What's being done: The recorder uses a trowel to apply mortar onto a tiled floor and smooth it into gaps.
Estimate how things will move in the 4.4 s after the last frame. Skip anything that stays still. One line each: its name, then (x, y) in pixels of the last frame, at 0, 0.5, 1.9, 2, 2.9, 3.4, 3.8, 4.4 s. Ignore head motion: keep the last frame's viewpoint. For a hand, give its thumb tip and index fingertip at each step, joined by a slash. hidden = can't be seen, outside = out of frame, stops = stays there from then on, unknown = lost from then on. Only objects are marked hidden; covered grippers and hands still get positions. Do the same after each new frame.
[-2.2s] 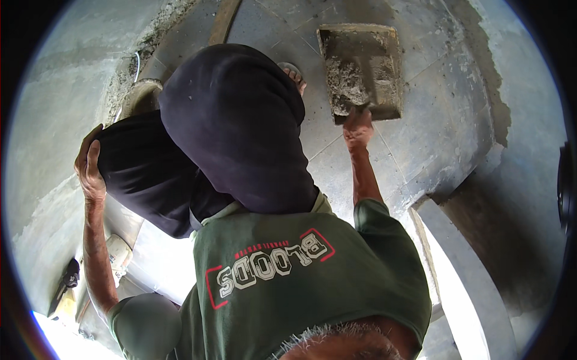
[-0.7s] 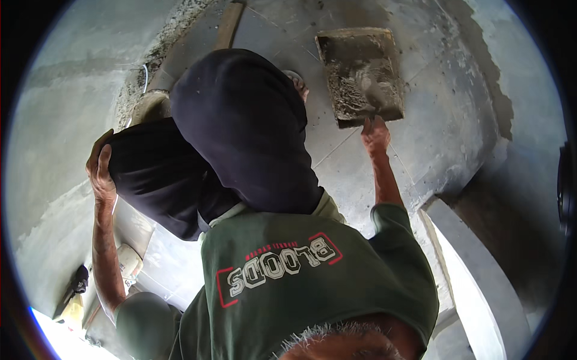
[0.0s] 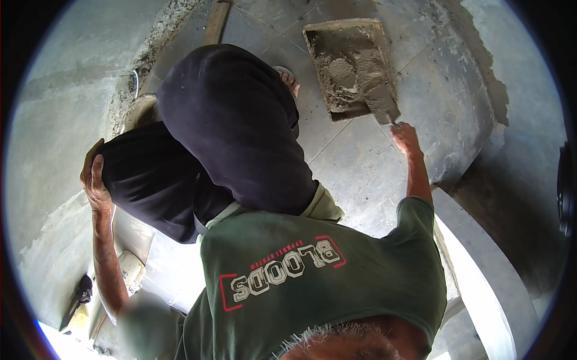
steel trowel with wooden handle: (388, 115) (370, 95) (313, 11) (232, 6) (296, 37) (237, 21) (326, 25) (335, 64)
short wooden plank: (215, 25) (215, 25) (215, 25) (215, 25) (215, 25) (194, 63) (180, 129) (180, 129)
left hand: (95, 154)/(101, 140) (95, 160)/(98, 146) (101, 190)/(103, 177) (102, 187)/(103, 174) (105, 193)/(96, 177) (106, 185)/(103, 173) (103, 190)/(103, 175) (99, 189)/(100, 173)
right hand: (390, 130)/(396, 129) (363, 115)/(370, 115) (289, 7)/(301, 11) (218, 14)/(225, 9) (296, 59)/(302, 53) (241, 35)/(247, 26) (318, 15)/(319, 20) (333, 85)/(337, 84)

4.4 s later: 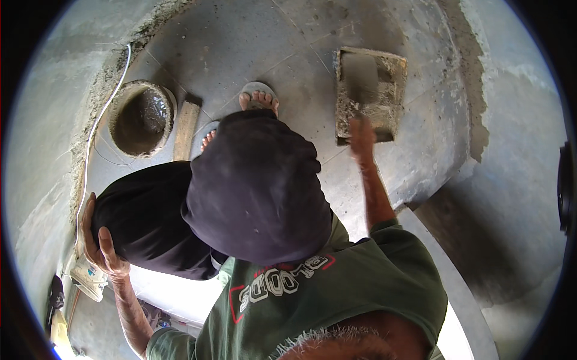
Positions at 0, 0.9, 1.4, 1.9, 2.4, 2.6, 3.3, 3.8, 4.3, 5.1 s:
steel trowel with wooden handle: (361, 97) (362, 117) (366, 127) (380, 123) hidden hidden hidden (375, 142) (375, 126) (376, 92)
left hand: (98, 228)/(89, 199) (91, 217)/(87, 190) unknown
right hand: (354, 118)/(356, 116) (360, 126)/(360, 131) (360, 133)/(366, 135) (367, 132)/(369, 136) (375, 202)/(366, 157) (329, 219)/(369, 170) (333, 210)/(371, 174) (360, 158)/(364, 146) (361, 141)/(367, 143) (374, 97)/(379, 103)

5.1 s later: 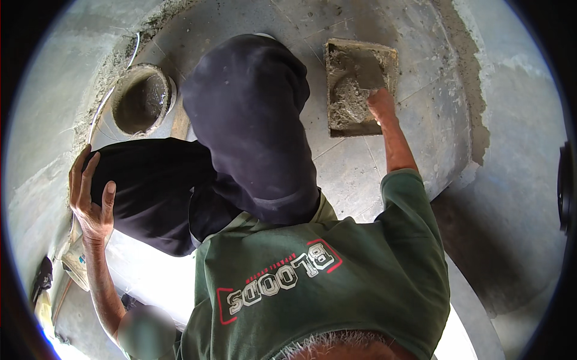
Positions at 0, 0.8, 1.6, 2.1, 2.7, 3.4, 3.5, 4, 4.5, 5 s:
steel trowel with wooden handle: (371, 85) (342, 77) (382, 121) (369, 125) (385, 100) (387, 134) (372, 130) (363, 119) (352, 118) (378, 146)
left hand: (115, 179)/(96, 150) (111, 172)/(96, 145) (99, 152)/(101, 143) (100, 149)/(103, 142) (97, 150)/(101, 145) (97, 149)/(101, 145) (97, 150)/(100, 147) (95, 154)/(100, 148) (99, 156)/(102, 148) (90, 163)/(89, 148)
right hand: (368, 90)/(374, 96) (342, 89)/(346, 94) (376, 129)/(382, 129) (363, 135)/(370, 134) (381, 112)/(386, 113) (379, 144)/(382, 148) (363, 140)/(365, 142) (356, 124)/(360, 125) (349, 127)/(353, 127) (379, 157)/(377, 164)

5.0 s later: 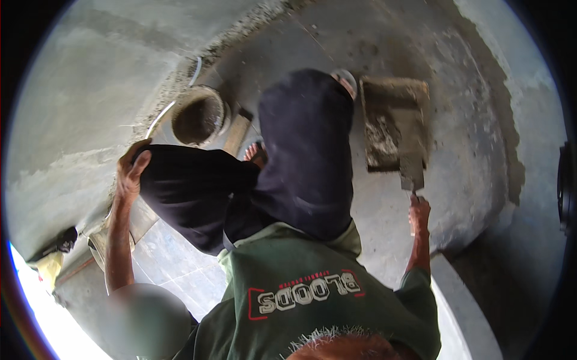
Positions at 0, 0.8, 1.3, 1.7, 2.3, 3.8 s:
steel trowel with wooden handle: (413, 184) (406, 161) (401, 184) (392, 164) (399, 154) (284, 14)
left hand: (148, 151)/(148, 141) (141, 156)/(139, 142) (140, 164)/(135, 148) (137, 163)/(132, 145) (149, 165)/(143, 143) (148, 170)/(144, 149)
right hand: (413, 195)/(412, 202) (398, 172)/(405, 170) (402, 195)/(400, 202) (392, 170)/(393, 179) (393, 163)/(391, 165) (269, 40)/(277, 37)

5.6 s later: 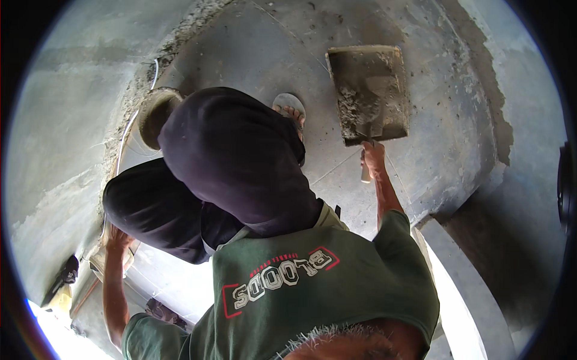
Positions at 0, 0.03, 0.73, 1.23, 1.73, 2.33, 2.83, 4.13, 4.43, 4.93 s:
steel trowel with wooden handle: (371, 131) (370, 133) (307, 17) (450, 62) outside (372, 93) (387, 124) (380, 129) (375, 132) (388, 147)
left hand: (130, 222)/(128, 206) (130, 221)/(129, 205) (123, 197)/(110, 178) (122, 194)/(115, 172) (122, 189)/(116, 167) (119, 191)/(114, 169) (119, 188)/(114, 166) (118, 188)/(113, 170) stops
right hand: (363, 142)/(364, 146) (363, 142)/(364, 146) (317, 30)/(303, 29) (417, 43)/(420, 47) (249, 5)/outside (373, 115)/(380, 111) (382, 138)/(387, 140) (377, 135)/(384, 133) (380, 150)/(380, 151) (387, 157)/(393, 158)

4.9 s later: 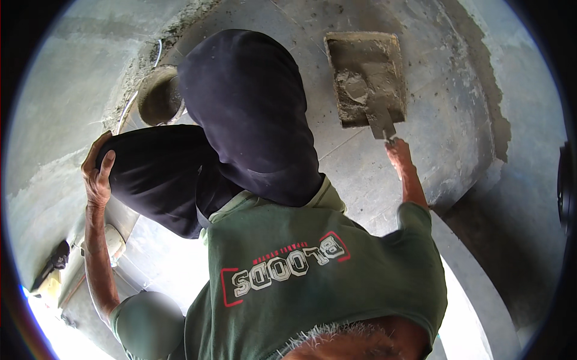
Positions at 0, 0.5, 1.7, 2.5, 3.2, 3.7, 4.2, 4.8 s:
steel trowel with wooden handle: (385, 133) (389, 119) (330, 16) outside (401, 120) (372, 103) (321, 90) (249, 83)
left hand: (112, 148)/(108, 134) (111, 148)/(108, 135) (110, 159)/(107, 147) (110, 152)/(106, 143) (105, 161)/(103, 147) (104, 162)/(103, 149) (109, 163)/(105, 149) (109, 163)/(107, 149)
right hand: (385, 142)/(390, 144) (387, 133)/(393, 134) (355, 26)/(356, 19) outside (395, 129)/(398, 135) (370, 120)/(375, 117) (382, 94)/(390, 90) (269, 89)/(266, 80)

